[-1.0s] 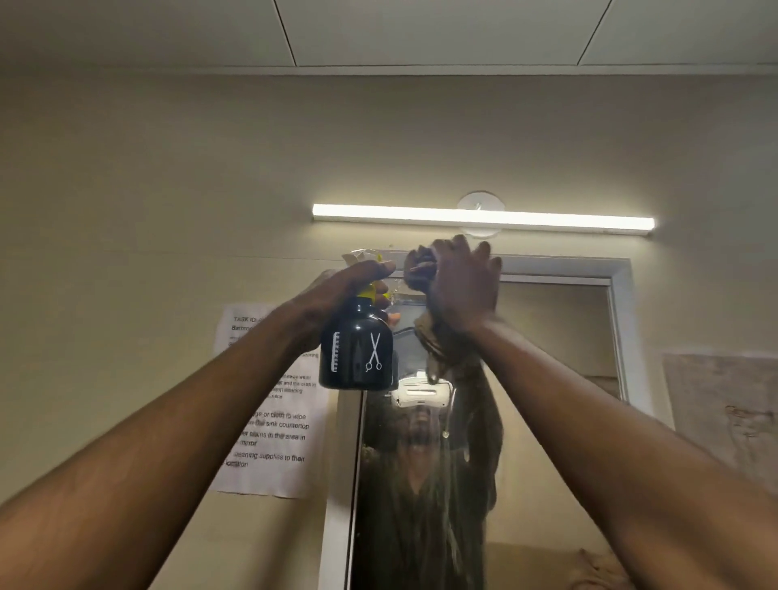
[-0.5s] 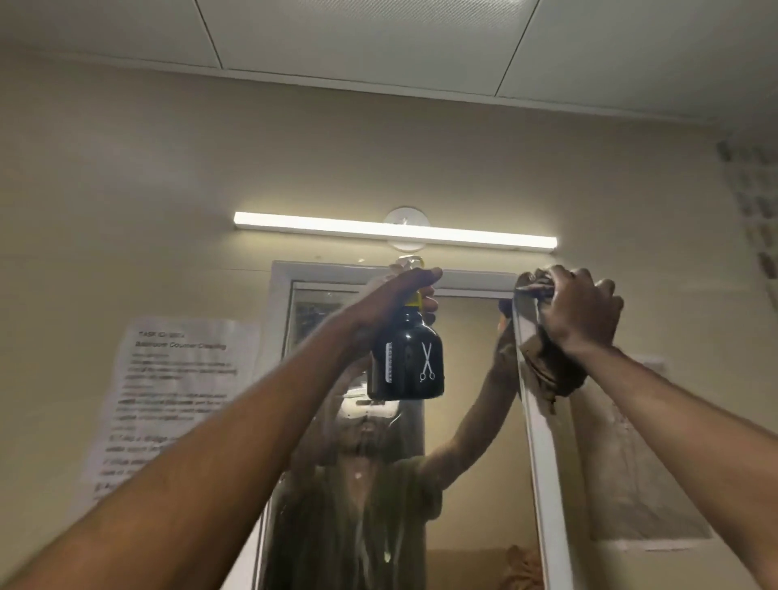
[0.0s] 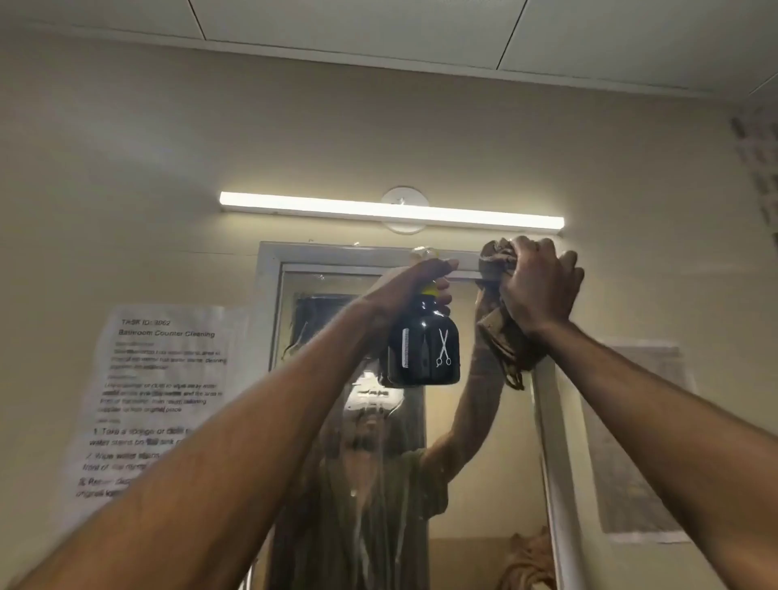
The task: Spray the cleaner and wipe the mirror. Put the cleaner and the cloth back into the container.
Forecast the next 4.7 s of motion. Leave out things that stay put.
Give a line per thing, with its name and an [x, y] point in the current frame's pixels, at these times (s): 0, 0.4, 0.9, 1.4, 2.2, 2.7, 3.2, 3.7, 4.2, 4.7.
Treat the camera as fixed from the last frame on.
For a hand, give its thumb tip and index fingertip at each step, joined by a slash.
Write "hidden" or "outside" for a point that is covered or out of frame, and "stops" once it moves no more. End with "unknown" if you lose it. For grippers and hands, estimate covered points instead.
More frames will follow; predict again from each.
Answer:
black spray bottle: [422, 338] [251, 329] [203, 369] [178, 453] outside hidden hidden hidden hidden hidden
brown patterned cloth: [503, 316] [328, 305] [300, 364] [287, 465] outside hidden hidden hidden hidden hidden
left hand: [461, 265]/[451, 281] [283, 247]/[288, 269] [246, 281]/[250, 305] [229, 345]/[227, 355] outside outside unknown
right hand: [517, 265]/[519, 242] [338, 254]/[333, 234] [276, 314]/[277, 293] [270, 401]/[269, 372] [511, 563]/[504, 508] outside outside unknown

